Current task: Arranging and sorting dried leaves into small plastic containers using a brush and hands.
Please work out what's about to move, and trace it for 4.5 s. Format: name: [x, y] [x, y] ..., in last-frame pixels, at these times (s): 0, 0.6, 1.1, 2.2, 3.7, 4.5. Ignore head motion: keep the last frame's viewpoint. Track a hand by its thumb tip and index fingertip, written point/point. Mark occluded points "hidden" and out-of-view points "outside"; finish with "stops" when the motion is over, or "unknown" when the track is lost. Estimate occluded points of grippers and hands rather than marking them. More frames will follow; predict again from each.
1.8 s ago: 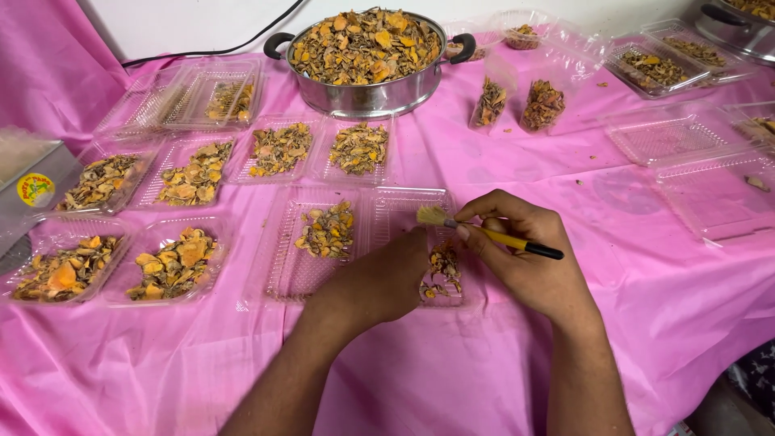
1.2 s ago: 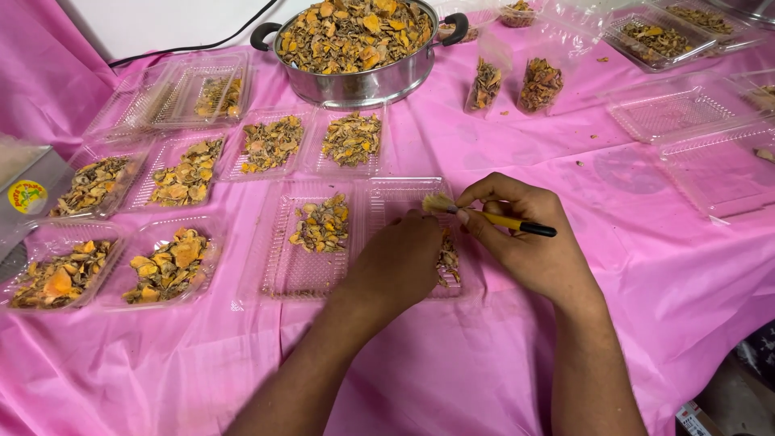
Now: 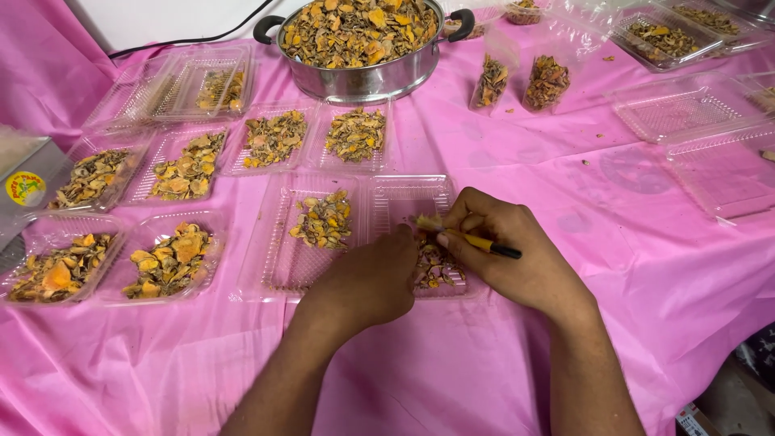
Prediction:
yellow and black paintbrush: [470, 240] [487, 233] [501, 225] [485, 241] [514, 229] [483, 247]
small dried yellow leaf piece: hidden hidden hidden hidden [400, 210] [375, 192]
left hand: [406, 276]/[406, 259] [416, 273]/[415, 260] [430, 245]/[418, 253] [400, 285]/[409, 226] [375, 223]/[407, 229] [382, 200]/[386, 215]
right hand: [439, 239]/[452, 244] [446, 225]/[459, 241] [465, 214]/[473, 225] [446, 235]/[455, 244] [485, 212]/[490, 212] [454, 230]/[459, 233]

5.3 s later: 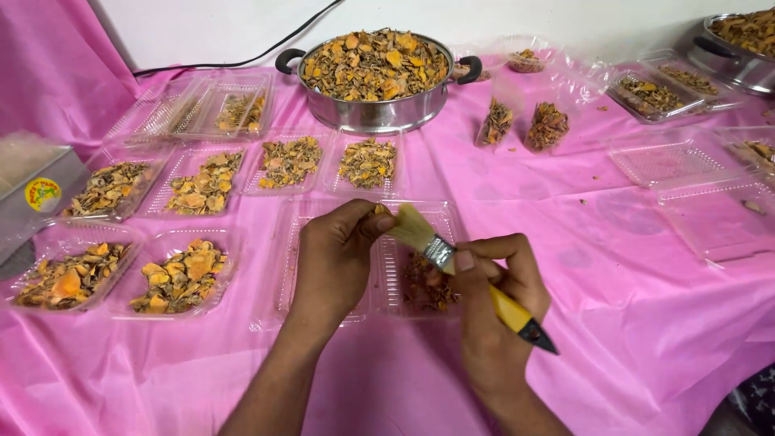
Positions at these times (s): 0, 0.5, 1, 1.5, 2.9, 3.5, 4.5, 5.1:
yellow and black paintbrush: [477, 279] [459, 295] [462, 277] [475, 268] [458, 245] [485, 229] [483, 238] [475, 248]
small dried yellow leaf piece: [380, 210] [375, 210] [363, 207] hidden hidden hidden hidden hidden
left hand: [387, 215]/[391, 230] [382, 218]/[383, 237] [370, 209]/[360, 241] [305, 224]/[313, 222] [422, 266]/[396, 231] [440, 287]/[415, 261] [413, 246]/[410, 253] [392, 280]/[393, 246]
right hand: [458, 260]/[457, 264] [433, 275]/[433, 279] [440, 259]/[442, 266] [446, 254]/[451, 255] [440, 248]/[427, 244] [471, 227]/[458, 226] [479, 223]/[461, 215] [462, 237]/[447, 245]

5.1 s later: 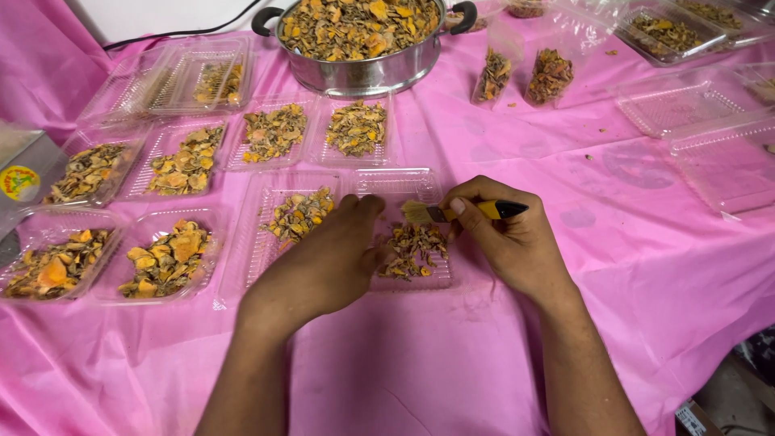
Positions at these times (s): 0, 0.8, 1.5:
yellow and black paintbrush: [466, 212] [478, 220] [471, 229]
left hand: [381, 250]/[383, 214] [389, 268]/[380, 254] [403, 258]/[396, 256]
right hand: [452, 200]/[437, 210] [465, 213]/[453, 225] [457, 221]/[449, 233]

